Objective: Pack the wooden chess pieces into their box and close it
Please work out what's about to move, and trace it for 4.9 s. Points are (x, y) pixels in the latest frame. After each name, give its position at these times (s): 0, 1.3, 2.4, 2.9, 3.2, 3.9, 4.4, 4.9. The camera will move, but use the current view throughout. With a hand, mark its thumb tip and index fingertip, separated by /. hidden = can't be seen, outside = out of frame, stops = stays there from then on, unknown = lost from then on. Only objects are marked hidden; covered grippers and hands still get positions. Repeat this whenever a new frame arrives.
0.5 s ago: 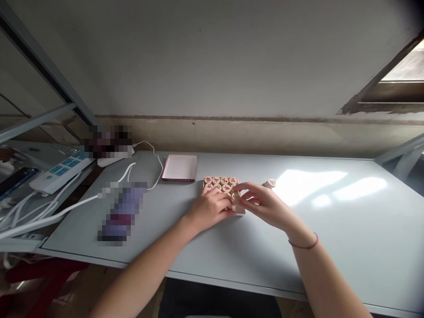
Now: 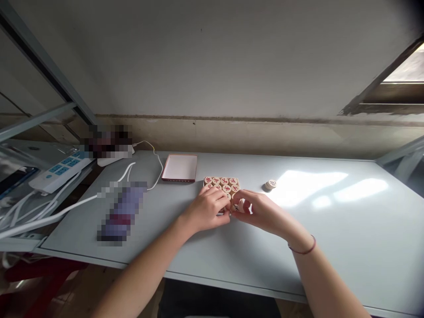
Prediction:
printed chess box lid: (180, 168) (180, 168) (180, 168) (180, 168) (180, 168) (180, 168) (179, 167) (212, 150)
round wooden chess piece: (271, 184) (270, 184) (219, 198) hidden hidden hidden hidden hidden
left hand: (228, 212)/(226, 211) (242, 218)/(236, 207) (227, 197)/(228, 195) (243, 212)/(237, 208) (236, 216)/(229, 201) (226, 207)/(227, 188) (193, 175)/(190, 178) (196, 170)/(200, 167)
right hand: (234, 211)/(236, 212) (262, 185)/(266, 173) (245, 179)/(236, 181) (250, 182)/(241, 180) (242, 207)/(240, 202) (239, 204)/(234, 202) (237, 199)/(234, 196) (240, 188)/(241, 173)

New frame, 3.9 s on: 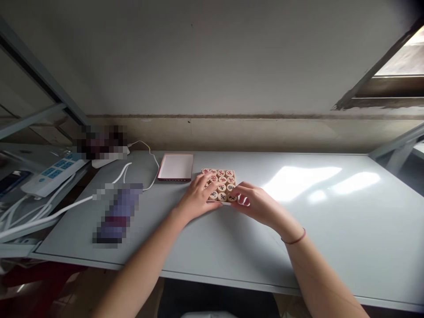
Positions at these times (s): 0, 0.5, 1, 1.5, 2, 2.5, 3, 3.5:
printed chess box lid: (176, 167) (175, 167) (205, 148) (221, 168) (217, 182) stops
box base with chess pieces: (219, 186) (214, 190) (214, 190) (214, 190) (214, 190) (216, 196) (217, 192) (219, 194)
left hand: (222, 205)/(223, 186) (189, 174)/(187, 177) (190, 169)/(195, 166) (202, 175)/(203, 170) (199, 181)/(199, 187) (199, 190)/(198, 195) (198, 183)/(195, 188) (190, 162)/(191, 169)
right hand: (235, 202)/(230, 200) (232, 197)/(229, 194) (235, 186)/(236, 171) (236, 177)/(239, 165) (231, 184)/(231, 181) (229, 199)/(228, 187) (232, 189)/(232, 177) (238, 167)/(239, 173)

